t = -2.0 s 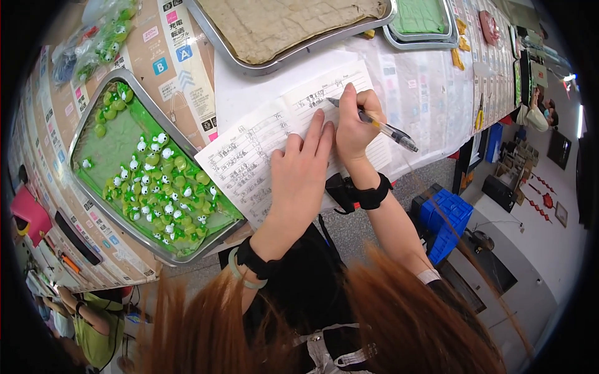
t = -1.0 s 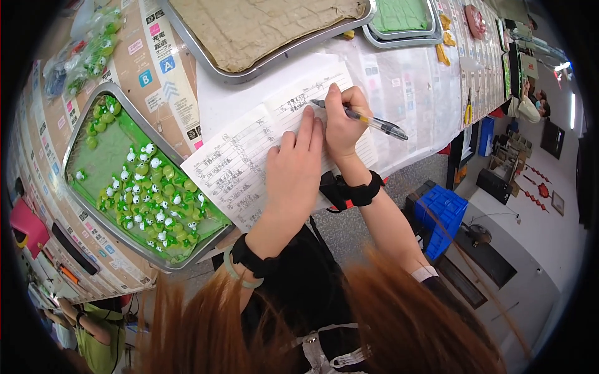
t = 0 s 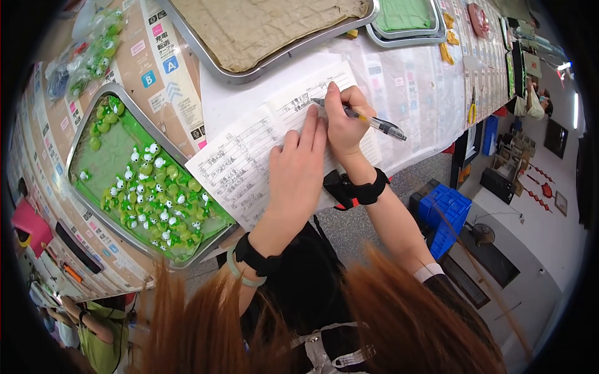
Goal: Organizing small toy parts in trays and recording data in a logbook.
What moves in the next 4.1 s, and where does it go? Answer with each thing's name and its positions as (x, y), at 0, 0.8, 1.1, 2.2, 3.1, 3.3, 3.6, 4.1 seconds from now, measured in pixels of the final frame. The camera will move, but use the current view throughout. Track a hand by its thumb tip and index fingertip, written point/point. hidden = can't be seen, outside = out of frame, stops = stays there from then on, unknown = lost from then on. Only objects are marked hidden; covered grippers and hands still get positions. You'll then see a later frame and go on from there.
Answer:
clear pen with black grip: (361, 117) (374, 109) (375, 109) (416, 135) (422, 183) (421, 186) (420, 163) (418, 100)
left hand: (316, 159)/(320, 119) (313, 155)/(318, 122) (315, 159)/(318, 121) (355, 140)/(353, 135) (366, 157)/(368, 151) (365, 157)/(368, 152) (370, 157)/(371, 151) (354, 146)/(351, 127)
right hand: (331, 86)/(337, 106) (346, 78)/(350, 99) (346, 79)/(350, 99) (399, 109)/(397, 129) (386, 161)/(399, 159) (384, 164)/(400, 162) (412, 145)/(397, 149) (389, 77)/(390, 84)

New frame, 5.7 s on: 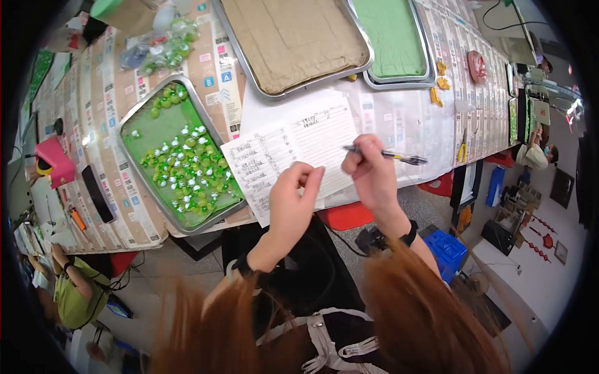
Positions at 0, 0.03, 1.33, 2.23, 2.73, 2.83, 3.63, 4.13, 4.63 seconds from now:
clear pen with black grip: (386, 154) (384, 158) (396, 319) (388, 338) (368, 316) (366, 318) (339, 173) (349, 159) (355, 161)
metal tray with wrinkled bright green liner: (182, 155) (182, 155) (182, 155) (182, 155) (182, 155) (182, 155) (182, 155) (189, 154) (161, 166)
bunch of small green and white toy parts: (187, 166) (187, 166) (187, 166) (187, 166) (187, 166) (187, 166) (187, 166) (194, 169) (165, 188)
left hand: (327, 179)/(321, 174) (322, 179)/(317, 174) (259, 332)/(277, 312) (264, 343)/(258, 353) (246, 309)/(235, 307) (239, 294)/(234, 290) (204, 214)/(207, 215) (220, 195)/(220, 193) (193, 214)/(191, 208)
right hand: (367, 140)/(361, 145) (363, 145)/(356, 151) (311, 337)/(317, 316) (304, 346)/(309, 333) (305, 339)/(300, 320) (308, 339)/(302, 321) (306, 179)/(303, 181) (316, 165)/(317, 167) (319, 164)/(320, 168)

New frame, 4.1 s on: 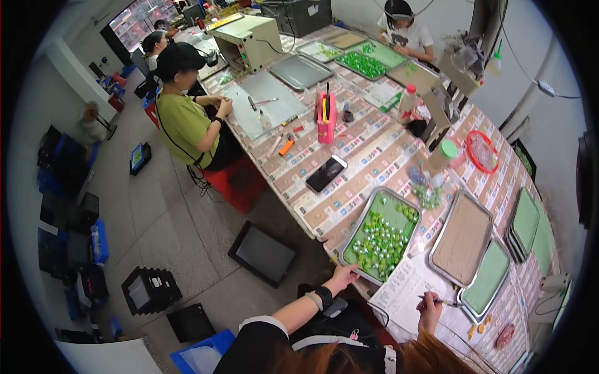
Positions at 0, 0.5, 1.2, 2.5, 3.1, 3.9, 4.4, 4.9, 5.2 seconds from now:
clear pen with black grip: (440, 301) (441, 303) (392, 277) (302, 275) (314, 283) (323, 299) (357, 327) (474, 306) (479, 307)
metal tray with wrinkled bright green liner: (381, 236) (378, 224) (256, 258) (262, 281) (253, 271) (227, 271) (333, 251) (397, 234) (386, 230)
bunch of small green and white toy parts: (379, 243) (375, 233) (256, 269) (266, 275) (260, 255) stops
left hand: (357, 265)/(356, 264) (348, 253)/(349, 250) (238, 295)/(242, 294) (263, 300)/(265, 301) (252, 281)/(251, 283) (203, 292)/(205, 290) (276, 265)/(283, 264) (362, 250)/(365, 248) (349, 246)/(352, 243)
right hand: (429, 293)/(426, 295) (431, 294)/(428, 296) (374, 274)/(372, 277) (299, 280)/(301, 281) (306, 287)/(308, 287) (305, 292)/(306, 294) (355, 314)/(360, 306) (474, 302)/(466, 307) (475, 310)/(474, 311)

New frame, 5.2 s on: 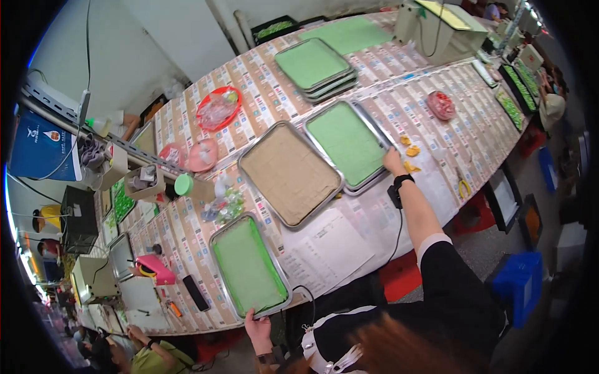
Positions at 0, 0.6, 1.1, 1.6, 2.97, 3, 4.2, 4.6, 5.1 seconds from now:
clear pen with black grip: (386, 147) (405, 129) (269, 247) (273, 281) (390, 166) (392, 163) hidden hidden (408, 160)
metal tray with wrinkled bright green liner: (249, 266) (246, 272) (255, 290) (247, 269) (242, 274) stops
metal tray with pale green liner: (346, 142) (349, 135) (243, 273) stops
metal tray with brown paper liner: (289, 174) (289, 174) (289, 174) (289, 174) (324, 150) (331, 149) (397, 128) (465, 132) (355, 149)
metal tray with grey-blue liner: (354, 148) (354, 148) (354, 148) (354, 148) (354, 148) (354, 148) (337, 149) (339, 146) (320, 145)
left hand: (251, 309)/(251, 305) (256, 310)/(255, 307) (250, 310)/(255, 300) (249, 311)/(252, 305) (247, 312)/(250, 314) (248, 313)/(250, 315) (331, 180)/(324, 181) (321, 170)/(318, 174) (300, 186)/(304, 189)
right hand: (386, 154)/(389, 152) (398, 139)/(405, 144) (275, 259)/(282, 256) (277, 285)/(286, 284) (372, 172)/(377, 177) (378, 171)/(383, 176) (444, 165)/(448, 169) (501, 183)/(500, 188) (392, 168)/(395, 172)

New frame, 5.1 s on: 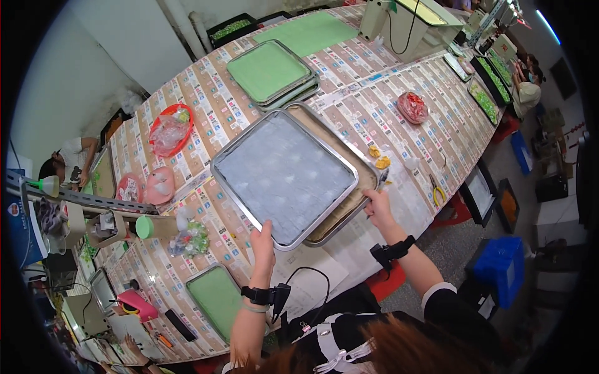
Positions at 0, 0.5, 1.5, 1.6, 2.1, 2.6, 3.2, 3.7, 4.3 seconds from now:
clear pen with black grip: (383, 180) (359, 176) (331, 124) (346, 150) (367, 193) (372, 190) (371, 190) (383, 188) (386, 182)
metal tray with wrinkled bright green liner: (221, 303) (221, 303) (221, 303) (221, 303) (221, 303) (221, 303) (234, 299) (223, 307) (312, 155)
metal tray with pale green liner: (220, 301) (220, 301) (220, 301) (220, 301) (220, 301) (220, 301) (234, 296) (222, 303) (311, 152)
metal tray with brown paper liner: (323, 173) (287, 161) (234, 167) (250, 151) (309, 142) (313, 153) (313, 153) (313, 153) hidden
metal tray with grey-blue liner: (284, 178) (275, 158) (228, 164) (246, 150) (308, 140) (312, 150) (312, 150) (312, 150) hidden
stack of green-lined metal trays: (271, 74) (271, 74) (288, 97) (302, 110) (314, 151) (316, 159) stops
left hand: (265, 220)/(270, 221) (268, 214)/(268, 207) (227, 220)/(221, 212) (241, 205)/(235, 196) (306, 178)/(306, 183) (295, 201)/(292, 208) (232, 327)/(220, 333) (220, 341)/(223, 339) (300, 192)/(304, 194)
right hand: (365, 190)/(369, 194) (344, 187)/(349, 190) (321, 124)/(323, 127) (337, 152)/(340, 154) (358, 199)/(358, 197) (363, 194)/(363, 192) (364, 178)/(364, 180) (386, 175)/(374, 182) (381, 174)/(378, 169)

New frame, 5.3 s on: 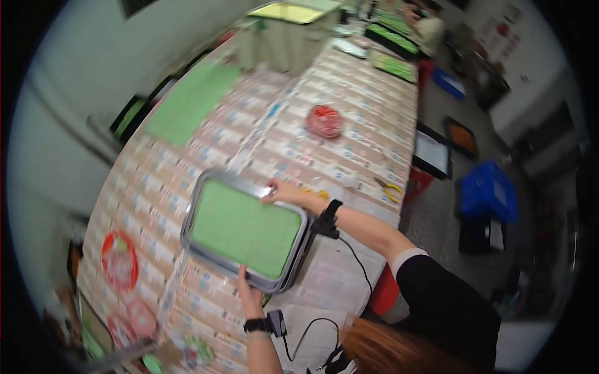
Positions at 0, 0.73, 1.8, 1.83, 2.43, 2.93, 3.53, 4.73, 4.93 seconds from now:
metal tray with wrinkled bright green liner: (245, 229) (439, 338) (489, 348) (490, 347) (515, 321) (532, 296) (544, 259) (534, 140) (530, 126)
metal tray with pale green liner: (245, 228) (438, 335) (487, 348) (489, 347) (512, 322) (531, 297) (544, 259) (532, 140) (529, 127)
stack of green-lined metal trays: (251, 236) (436, 350) (490, 346) (492, 344) (516, 317) (533, 295) (544, 257) (535, 139) (532, 126)
left hand: (247, 264)/(251, 259) (399, 365)/(383, 342) (489, 337)/(493, 322) (491, 336)/(495, 321) (516, 308)/(516, 301) (533, 286)/(533, 279) (543, 253)/(541, 245) (532, 142)/(529, 138) (529, 130)/(526, 126)
right hand: (268, 198)/(273, 183) (458, 337)/(456, 319) (473, 367)/(468, 368) (474, 365)/(470, 366) (502, 336)/(496, 341) (524, 312)/(520, 317) (539, 274)/(537, 276) (534, 146)/(532, 145) (531, 132)/(528, 131)

